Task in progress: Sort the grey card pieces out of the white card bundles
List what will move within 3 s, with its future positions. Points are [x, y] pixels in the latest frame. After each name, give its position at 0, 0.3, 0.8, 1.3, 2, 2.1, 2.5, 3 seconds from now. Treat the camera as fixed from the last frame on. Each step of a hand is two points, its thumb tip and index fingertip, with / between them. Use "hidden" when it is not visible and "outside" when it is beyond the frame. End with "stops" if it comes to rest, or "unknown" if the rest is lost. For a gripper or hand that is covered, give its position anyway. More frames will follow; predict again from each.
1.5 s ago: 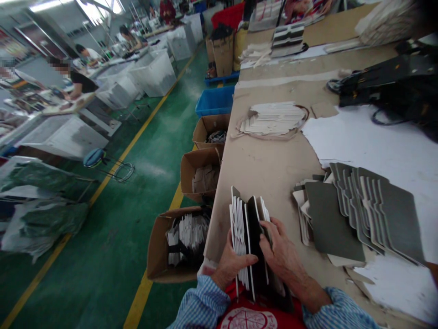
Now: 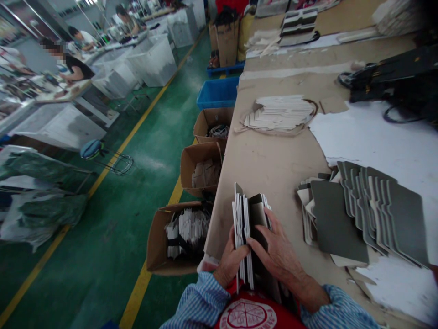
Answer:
left hand: [250, 244]/[244, 223] [249, 246]/[242, 223] [250, 246]/[243, 224] [251, 248]/[242, 223] [241, 243]/[246, 232] unknown
right hand: [251, 237]/[253, 231] [252, 237]/[254, 228] [251, 239]/[253, 238] [256, 237]/[252, 233] [250, 236]/[250, 235] [245, 236]/[249, 237] [242, 236]/[248, 239] [255, 236]/[249, 223]

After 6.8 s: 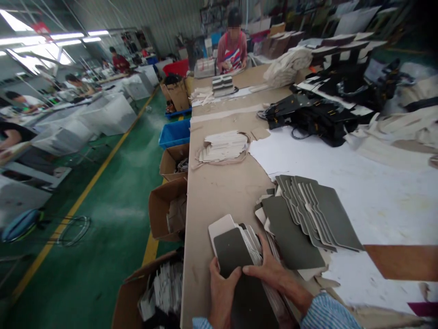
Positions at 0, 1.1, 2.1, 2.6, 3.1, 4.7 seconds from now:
bundle of grey and white cards: [241, 265] [252, 250] hidden hidden hidden hidden
bundle of white and grey cards: [162, 288] [162, 288] [162, 288] [161, 286] [154, 292] [135, 317]
left hand: [237, 266]/[219, 256] [237, 279]/[219, 259] outside [156, 303]/[154, 297] [148, 306]/[152, 300] unknown
right hand: [247, 266]/[260, 233] [250, 250]/[249, 235] outside [159, 304]/[164, 296] [154, 307]/[157, 304] [129, 313]/[142, 297]

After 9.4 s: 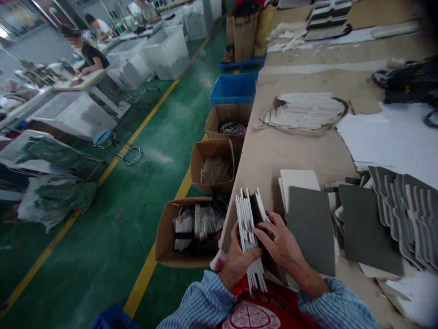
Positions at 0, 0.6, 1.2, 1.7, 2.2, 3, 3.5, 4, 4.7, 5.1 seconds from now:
left hand: [263, 251]/[243, 223] [262, 249]/[243, 222] [259, 249]/[244, 222] [257, 250]/[243, 222] [254, 249]/[241, 221] [253, 248]/[239, 219] [254, 247]/[238, 220] stops
right hand: [256, 228]/[255, 230] [259, 229]/[257, 231] [259, 228]/[257, 231] [263, 228]/[259, 228] [268, 227]/[265, 224] [270, 227]/[264, 229] [254, 229]/[261, 229] [250, 236]/[256, 231] [254, 237]/[256, 228] [253, 237]/[254, 228]

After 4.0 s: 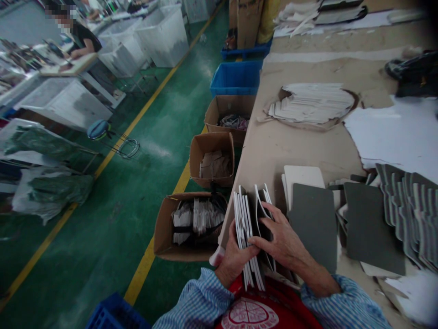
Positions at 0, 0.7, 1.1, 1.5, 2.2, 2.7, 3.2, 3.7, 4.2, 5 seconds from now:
left hand: [260, 248]/[242, 219] [259, 246]/[243, 220] [258, 245]/[243, 221] [257, 244]/[243, 221] [255, 244]/[241, 220] [256, 245]/[242, 219] [259, 244]/[244, 219] [258, 243]/[244, 219] [260, 236]/[244, 218] [257, 234]/[244, 217]
right hand: [252, 236]/[258, 230] [256, 236]/[259, 227] [256, 237]/[256, 227] [256, 237]/[255, 227] [255, 236]/[255, 227] [258, 232]/[261, 228] [258, 231]/[261, 227] [259, 231]/[259, 228] [261, 230]/[261, 228] [262, 229]/[261, 227]

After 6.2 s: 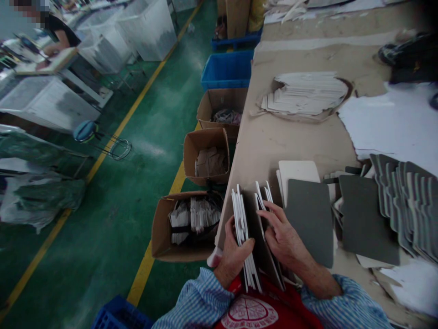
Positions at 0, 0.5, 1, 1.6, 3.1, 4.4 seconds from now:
right hand: [270, 227]/[257, 213] [260, 229]/[256, 226] [252, 238]/[252, 238] stops

